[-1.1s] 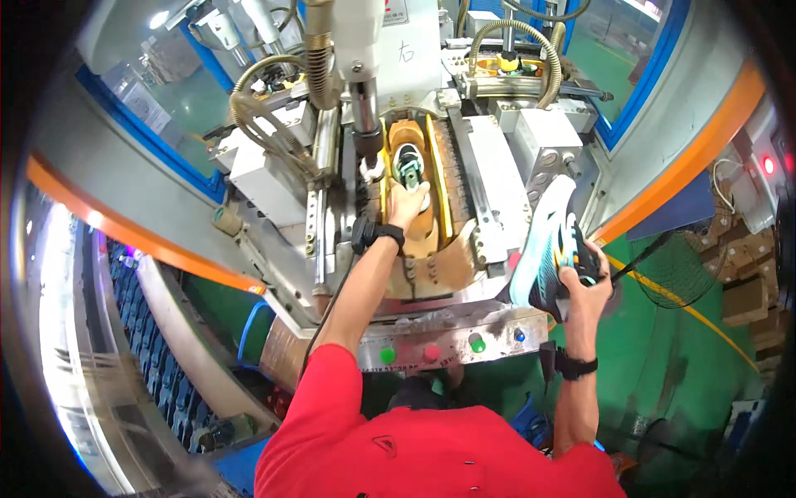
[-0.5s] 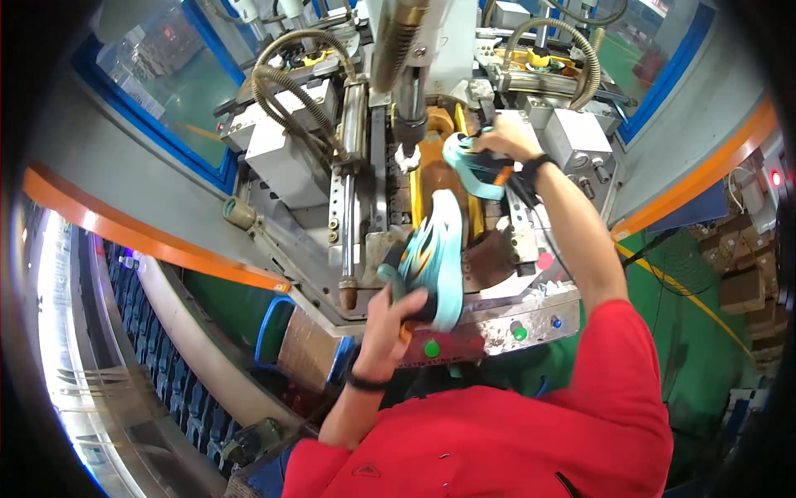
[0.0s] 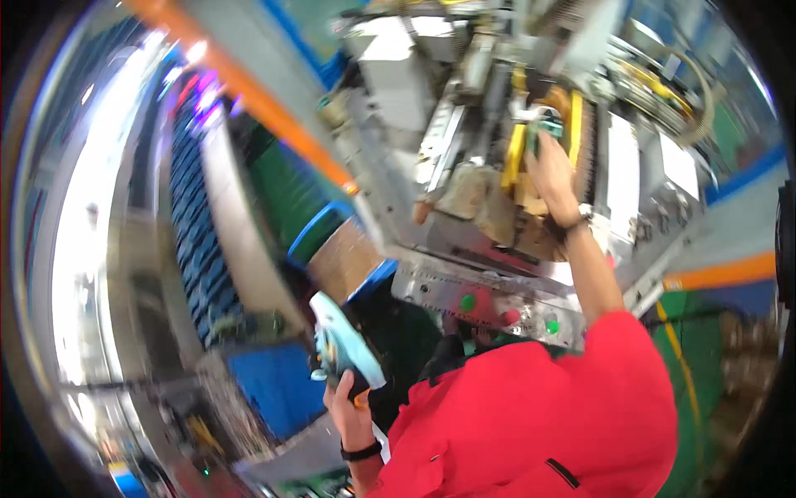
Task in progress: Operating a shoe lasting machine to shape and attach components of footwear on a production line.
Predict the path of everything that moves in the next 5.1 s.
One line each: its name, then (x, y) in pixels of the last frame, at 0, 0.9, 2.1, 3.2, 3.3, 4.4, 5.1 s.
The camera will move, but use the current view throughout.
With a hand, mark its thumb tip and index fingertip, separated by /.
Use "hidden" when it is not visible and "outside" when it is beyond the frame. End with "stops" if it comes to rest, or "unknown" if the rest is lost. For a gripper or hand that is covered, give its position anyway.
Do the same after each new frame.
turquoise and black sneaker: (345, 349) (351, 461) (333, 476) stops
turquoise and black sneaker: (542, 127) (515, 232) hidden hidden hidden hidden hidden
turquoise and black sneaker: hidden (160, 468) (142, 457) (631, 274) (640, 272) (543, 136) (565, 141)
turquoise and black sneaker: hidden hidden hidden hidden hidden (369, 291) (386, 343)
left hand: (347, 376)/(338, 363) (357, 458)/(360, 456) (324, 468)/(326, 474) (577, 237)/(559, 204) (582, 222)/(561, 193) (358, 336)/(353, 311) (373, 371)/(375, 367)
right hand: (525, 156)/(534, 140) (319, 278)/(316, 275) (144, 450)/(123, 447) (615, 288)/(635, 257) (627, 284)/(646, 256) (541, 127)/(562, 123) (452, 285)/(454, 278)

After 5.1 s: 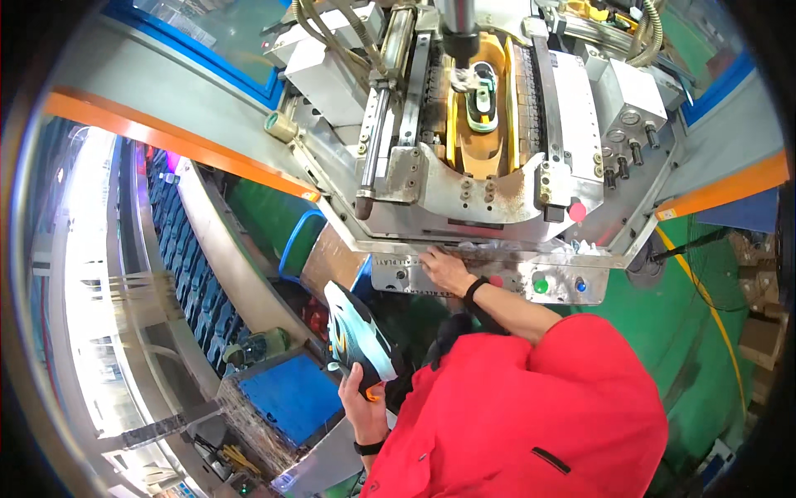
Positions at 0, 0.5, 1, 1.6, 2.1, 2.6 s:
turquoise and black sneaker: (357, 339) (359, 344) (367, 383) (368, 462) (346, 480) (339, 472)
left hand: (353, 366)/(356, 362) (356, 364)/(363, 359) (382, 398)/(378, 389) (376, 452)/(378, 450) (358, 456)/(360, 453) (403, 453)/(406, 446)
right hand: (423, 266)/(423, 259) outside outside (411, 25)/(422, 5) (219, 296)/(217, 286) (216, 379)/(219, 368)

